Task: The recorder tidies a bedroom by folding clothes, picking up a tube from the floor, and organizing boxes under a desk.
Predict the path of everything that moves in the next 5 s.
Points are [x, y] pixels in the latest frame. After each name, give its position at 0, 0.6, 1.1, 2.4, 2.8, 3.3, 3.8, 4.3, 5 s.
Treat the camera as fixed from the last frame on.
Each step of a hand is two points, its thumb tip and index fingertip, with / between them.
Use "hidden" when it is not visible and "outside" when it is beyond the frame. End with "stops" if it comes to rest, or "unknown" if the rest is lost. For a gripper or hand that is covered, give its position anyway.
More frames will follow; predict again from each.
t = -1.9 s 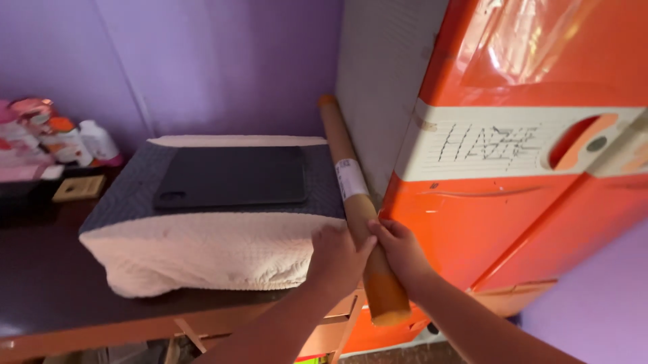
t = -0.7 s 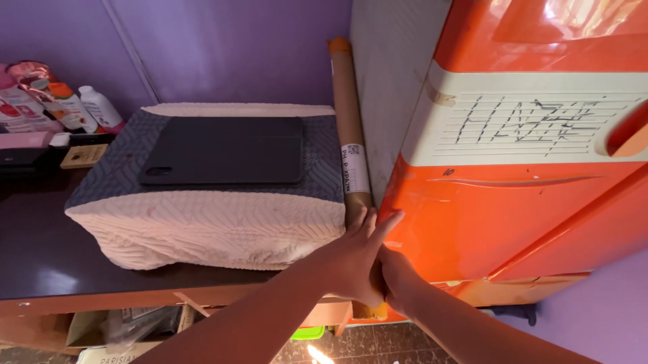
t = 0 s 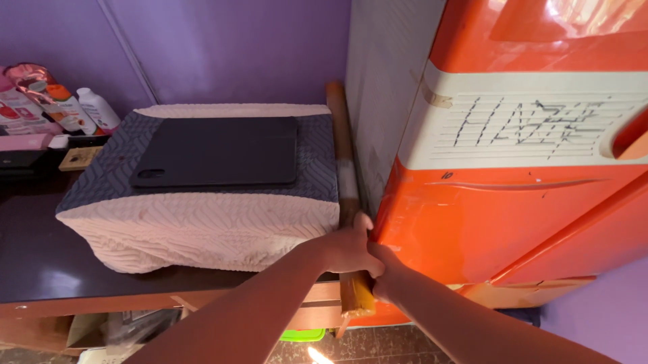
brown cardboard tube: [347, 192] [349, 204] [372, 298] stops
box with grey and cream cloth cover: [208, 196] [208, 196] [208, 196] [239, 205] [241, 208] [258, 213] stops
left hand: [376, 276]/[362, 221] [363, 346]/[359, 268] [357, 297]/[361, 261] [66, 203]/[76, 209] [71, 214]/[82, 223] [14, 218]/[4, 191] outside unknown
right hand: [356, 241]/[346, 246] [377, 278]/[363, 288] [386, 268]/[387, 275] [307, 201]/[324, 196] [311, 199]/[327, 196] [277, 223]/[317, 213] outside unknown

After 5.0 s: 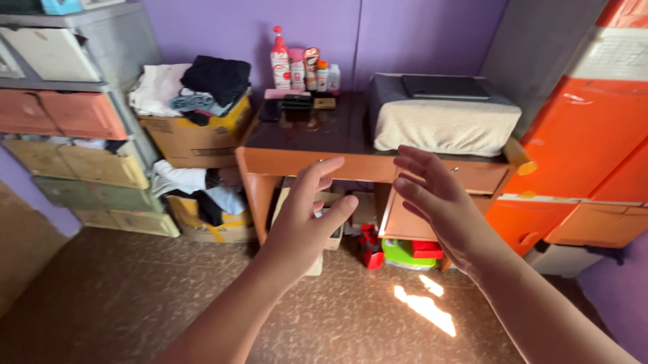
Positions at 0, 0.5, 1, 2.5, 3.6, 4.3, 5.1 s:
red gift bag with black handles: [371, 248] [371, 248] [371, 248] [371, 248] [355, 220] [364, 235] [363, 237]
left hand: [355, 201]/[342, 164] [311, 208]/[291, 157] [351, 186]/[338, 151] [355, 219]/[353, 204] [365, 236]/[362, 223] [368, 239]/[369, 235] [358, 234]/[358, 230]
right hand: [399, 183]/[398, 153] [357, 194]/[370, 159] [382, 171]/[393, 143] [360, 213]/[362, 200] [373, 227]/[375, 222] [372, 239]/[372, 236] [385, 225]/[394, 221]

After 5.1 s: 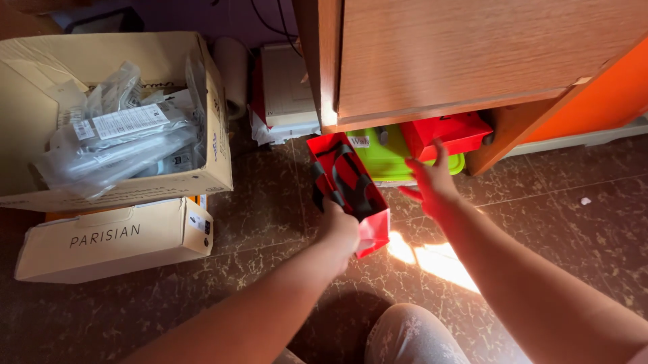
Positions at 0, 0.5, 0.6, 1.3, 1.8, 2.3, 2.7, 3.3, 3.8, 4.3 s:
red gift bag with black handles: [349, 192] [342, 195] [343, 196] [358, 204] [355, 202] [349, 207] [321, 234] [328, 229] [324, 226] [324, 231]
red CLN gift bag with black handles: [447, 134] [433, 155] [437, 154] [451, 156] [463, 181] [417, 206] [371, 228] [370, 225] [362, 215] [376, 224]
left hand: [342, 208]/[339, 193] [343, 225]/[323, 194] [338, 227]/[322, 196] [350, 240]/[339, 199] [345, 237]/[332, 197] [334, 241]/[324, 202] [325, 240]/[289, 215] [338, 248]/[314, 203] [346, 258]/[373, 217] [369, 266]/[381, 251]
right hand: [408, 161]/[425, 144] [400, 201]/[405, 170] [397, 207]/[405, 179] [471, 169]/[482, 171] [485, 175]/[480, 165] [402, 253]/[406, 245] [392, 247]/[391, 233] [393, 232]/[394, 219] [388, 223]/[381, 217] [430, 200]/[435, 189]

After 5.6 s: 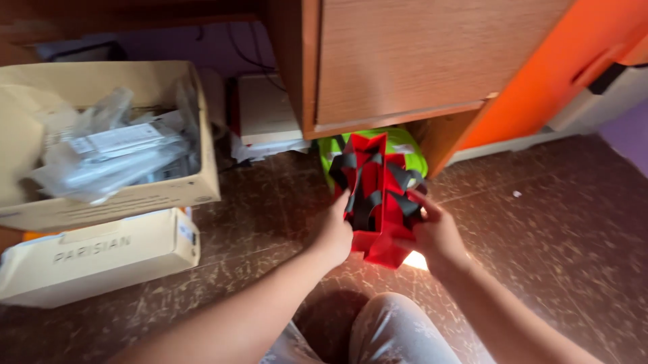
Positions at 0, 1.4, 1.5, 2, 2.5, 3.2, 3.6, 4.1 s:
red gift bag with black handles: [362, 192] [405, 166] [403, 168] [391, 156] [380, 152] stops
red CLN gift bag with black handles: [397, 210] [430, 167] [432, 170] [427, 161] [419, 151] stops
open cardboard box: [106, 144] [106, 144] [106, 144] [106, 144] [106, 144] [106, 144] [158, 144] [225, 176]
left hand: [343, 224]/[348, 189] [404, 152]/[408, 160] [401, 155]/[407, 163] [422, 160]/[409, 136] [391, 190]/[382, 166] [169, 207]/[141, 194] [121, 185]/[68, 178] [140, 215]/[126, 183]
right hand: [408, 230]/[408, 192] [445, 150]/[444, 146] [450, 155]/[445, 152] [443, 146]/[455, 139] [401, 198]/[399, 197] [233, 168]/[244, 161] [238, 166]/[240, 173] [320, 198]/[316, 195]

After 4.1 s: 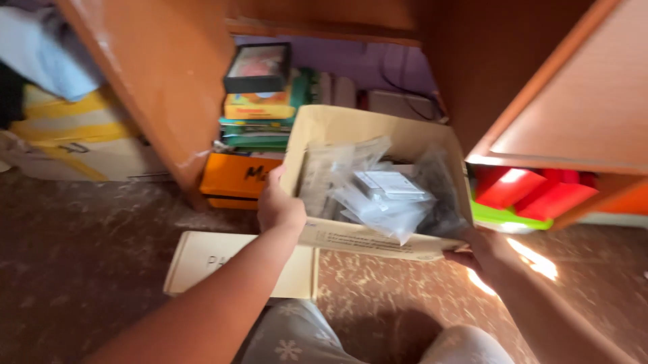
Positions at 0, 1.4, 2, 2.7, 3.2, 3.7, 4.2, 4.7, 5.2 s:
open cardboard box: [375, 184] [467, 252] stops
bunch of clear plastic packets: [383, 197] [415, 268] [401, 234] [359, 242] [370, 251] [370, 252] [372, 255] [372, 248] [365, 252]
left hand: [287, 202]/[282, 167] [407, 257]/[399, 267] [412, 238]/[393, 238] [368, 260]/[341, 247] [375, 268]/[338, 236] [367, 278]/[362, 226] [363, 274]/[363, 222] [387, 281]/[413, 250] [382, 298]/[387, 272]
right hand: [461, 233]/[454, 228] [431, 258]/[431, 265] [390, 245]/[410, 237] [384, 256]/[397, 246] [385, 258]/[404, 240] [372, 272]/[400, 250] [379, 273]/[390, 259] [382, 274]/[391, 248] [408, 276]/[426, 275]

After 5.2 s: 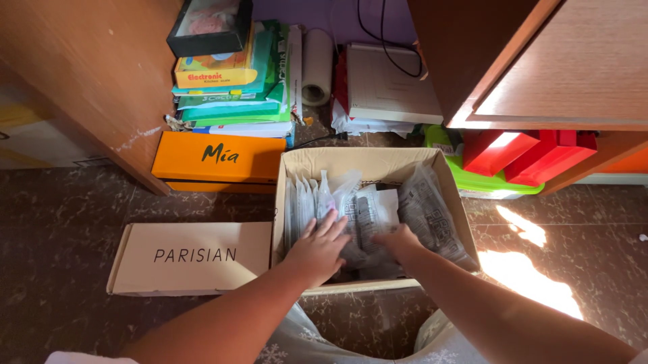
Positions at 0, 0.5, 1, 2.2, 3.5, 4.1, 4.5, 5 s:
bunch of clear plastic packets: [329, 217] [321, 217] [325, 212] [326, 217] [344, 230] [370, 224] [370, 222] [356, 227]
left hand: [342, 263]/[347, 236] [350, 265]/[361, 235] [353, 258]/[375, 214] [347, 259]/[365, 232] [318, 238]/[289, 205] [350, 253]/[370, 213] [342, 214]/[303, 188] [326, 230]/[312, 221]
right hand: [372, 237]/[392, 234] [374, 240]/[381, 224] [362, 259]/[362, 239] [423, 206]/[418, 180] [378, 241]/[380, 213] [421, 224]/[425, 185] [387, 235]/[397, 205] [363, 240]/[366, 217]

